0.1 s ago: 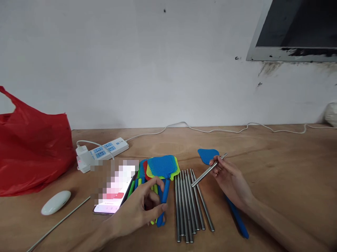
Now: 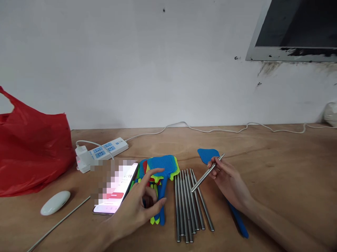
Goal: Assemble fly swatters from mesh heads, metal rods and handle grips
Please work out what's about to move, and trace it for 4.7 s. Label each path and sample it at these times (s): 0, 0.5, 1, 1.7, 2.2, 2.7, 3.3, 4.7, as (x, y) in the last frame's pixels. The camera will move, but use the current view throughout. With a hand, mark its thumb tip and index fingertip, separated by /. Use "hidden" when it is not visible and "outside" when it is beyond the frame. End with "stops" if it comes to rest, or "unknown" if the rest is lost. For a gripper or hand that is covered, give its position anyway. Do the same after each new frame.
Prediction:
steel telescopic rod: (208, 173) (205, 178) (211, 184) (205, 199) stops
blue handle grip: (163, 190) (166, 209) stops
blue mesh swatter head: (209, 155) (209, 155) (209, 155) (209, 155) (209, 155) (202, 155) (181, 156) (169, 182)
steel telescopic rod: hidden hidden hidden hidden hidden (214, 170) (202, 178) (203, 195)
blue handle grip: (239, 220) (239, 220) (239, 220) (239, 220) (239, 220) (250, 224) (239, 220) hidden
left hand: (165, 200)/(163, 177) (171, 208)/(173, 200) (167, 207)/(169, 209) (166, 204)/(169, 208) (166, 205)/(169, 208) (166, 203)/(171, 206) (157, 187)/(163, 188) (160, 185)/(156, 191)
right hand: (216, 158)/(214, 162) (213, 161)/(211, 166) (209, 162)/(208, 159) (200, 178)/(198, 177) (215, 173)/(214, 172) (216, 171)/(211, 169) (200, 179)/(208, 184) (197, 196)/(198, 199)

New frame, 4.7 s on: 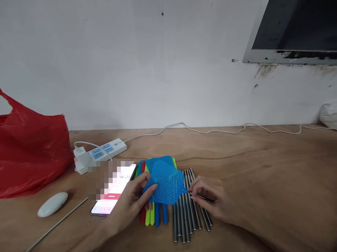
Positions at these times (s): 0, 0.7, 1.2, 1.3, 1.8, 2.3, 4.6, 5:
blue mesh swatter head: (166, 183) (135, 150) (155, 167) (155, 167) (159, 165) stops
steel telescopic rod: (200, 196) (212, 176) (201, 179) (201, 177) (212, 179) (183, 193) (209, 176) (207, 179)
blue handle grip: hidden (224, 182) (212, 183) (212, 180) (205, 214) (158, 211) (145, 201) (159, 187)
left hand: (158, 186)/(154, 192) (138, 162)/(135, 165) (152, 155)/(152, 161) (152, 155)/(152, 160) (152, 169)/(155, 169) (169, 208)/(169, 217) (144, 213)/(148, 216) (161, 193)/(154, 210)
right hand: (194, 197)/(195, 200) (206, 179)/(206, 187) (195, 178)/(199, 189) (195, 175)/(198, 186) (213, 158)/(210, 167) (197, 181)/(193, 183) (229, 170)/(226, 176) (221, 170)/(219, 181)

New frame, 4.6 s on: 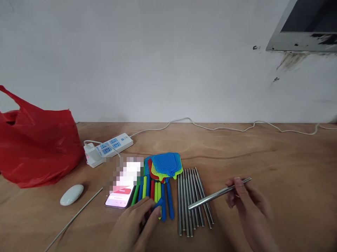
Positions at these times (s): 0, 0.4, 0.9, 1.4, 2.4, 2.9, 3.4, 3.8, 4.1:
steel telescopic rod: (220, 193) (219, 198) (218, 209) (230, 200) (218, 201) (214, 201) stops
blue handle grip: (155, 208) (166, 188) stops
steel telescopic rod: (180, 205) (180, 205) (180, 205) (180, 205) (180, 205) (179, 196) (191, 201) (209, 199) (215, 197)
left hand: (154, 213)/(156, 213) (167, 190)/(160, 205) (168, 194)/(160, 207) (171, 194)/(162, 206) (178, 203)/(177, 205) (176, 211)/(175, 216) (187, 219)/(186, 229) (170, 207)/(168, 213) (170, 205)/(167, 201)
right hand: (238, 181)/(233, 184) (230, 181)/(225, 188) (223, 183)/(216, 192) (226, 171)/(223, 188) unknown

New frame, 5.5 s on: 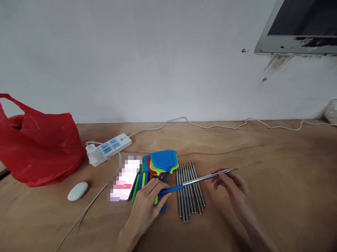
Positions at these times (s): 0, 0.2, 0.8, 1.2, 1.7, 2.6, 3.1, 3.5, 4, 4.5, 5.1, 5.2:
blue handle grip: (171, 190) (170, 189) (178, 199) (204, 201) (207, 189) (205, 188) (208, 189) (210, 191) (212, 193) (214, 195) (214, 199) (215, 199)
blue mesh swatter head: (162, 160) (162, 160) (162, 160) (162, 160) (163, 161) (159, 162) (159, 164) (157, 166) (160, 173) (160, 174) (152, 179) (152, 180)
steel telescopic rod: (207, 177) (210, 177) (204, 182) (211, 166) (189, 176) (186, 177) (187, 177) (188, 181) (189, 185) (190, 187) (189, 192) (189, 194)
left hand: (169, 192)/(169, 191) (168, 192)/(169, 190) (176, 202)/(177, 201) (168, 190)/(167, 189) (163, 163)/(158, 151) (158, 162)/(154, 155) (156, 161)/(154, 159) (156, 166)/(151, 163) (159, 174)/(153, 171) (157, 175)/(155, 169) (176, 187)/(182, 189) (175, 189)/(182, 191)
right hand: (219, 172)/(214, 174) (222, 173)/(215, 174) (204, 181)/(197, 184) (205, 172)/(200, 186) (195, 181)/(197, 189) (193, 182)/(194, 189) (195, 182)/(197, 191) unknown

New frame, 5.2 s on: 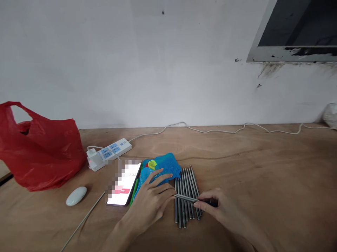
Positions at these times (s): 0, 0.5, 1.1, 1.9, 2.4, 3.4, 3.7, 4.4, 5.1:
blue handle grip: (212, 203) (225, 206) (207, 207) (210, 201) (222, 186) (225, 215) stops
blue mesh swatter head: (150, 184) (132, 183) (148, 188) (156, 182) (196, 156) stops
blue handle grip: (160, 203) (160, 203) (160, 203) (160, 203) (160, 203) (160, 203) (160, 203) (160, 203) (166, 193)
steel telescopic rod: (187, 198) (182, 201) (185, 203) (186, 194) (210, 171) hidden hidden (203, 172) (203, 172)
steel telescopic rod: (176, 205) (176, 205) (176, 205) (176, 205) (176, 205) (176, 205) (174, 193) (173, 197) (191, 173)
left hand: (173, 193)/(180, 195) (156, 196)/(162, 195) (174, 199)/(182, 201) (151, 173)/(148, 161) (158, 191)/(156, 197) (169, 197)/(168, 202) (174, 204)/(173, 205) (165, 216)/(166, 223) (164, 194)/(162, 200)
right hand: (196, 202)/(195, 202) (208, 205)/(206, 211) (192, 205)/(192, 212) (195, 195)/(195, 205) (216, 186)/(213, 185) (192, 175)/(194, 180) (193, 170)/(194, 177) (186, 189)/(184, 193) (200, 165)/(198, 169)

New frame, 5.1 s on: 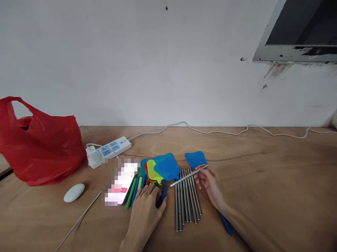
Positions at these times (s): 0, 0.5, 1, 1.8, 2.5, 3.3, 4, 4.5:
blue handle grip: (163, 195) (163, 200) (161, 206) (210, 212) (215, 214) (216, 216) stops
steel telescopic rod: (189, 176) (190, 177) (189, 180) (201, 177) (195, 179) (190, 189) stops
blue mesh swatter head: (167, 167) (167, 167) (167, 167) (167, 167) (170, 176) (164, 166) (163, 170) (167, 165)
left hand: (162, 195)/(160, 200) (166, 197)/(166, 198) (167, 202)/(168, 201) (168, 183)/(169, 178) (162, 180)/(172, 175) (153, 170)/(166, 163) (154, 172)/(169, 168) (157, 173)/(162, 156)
right hand: (199, 167)/(198, 171) (200, 167)/(198, 171) (199, 167)/(197, 171) (199, 165)/(197, 178) (192, 170)/(190, 182) (185, 181)/(179, 186) (186, 186)/(186, 185) (186, 182)/(187, 182)

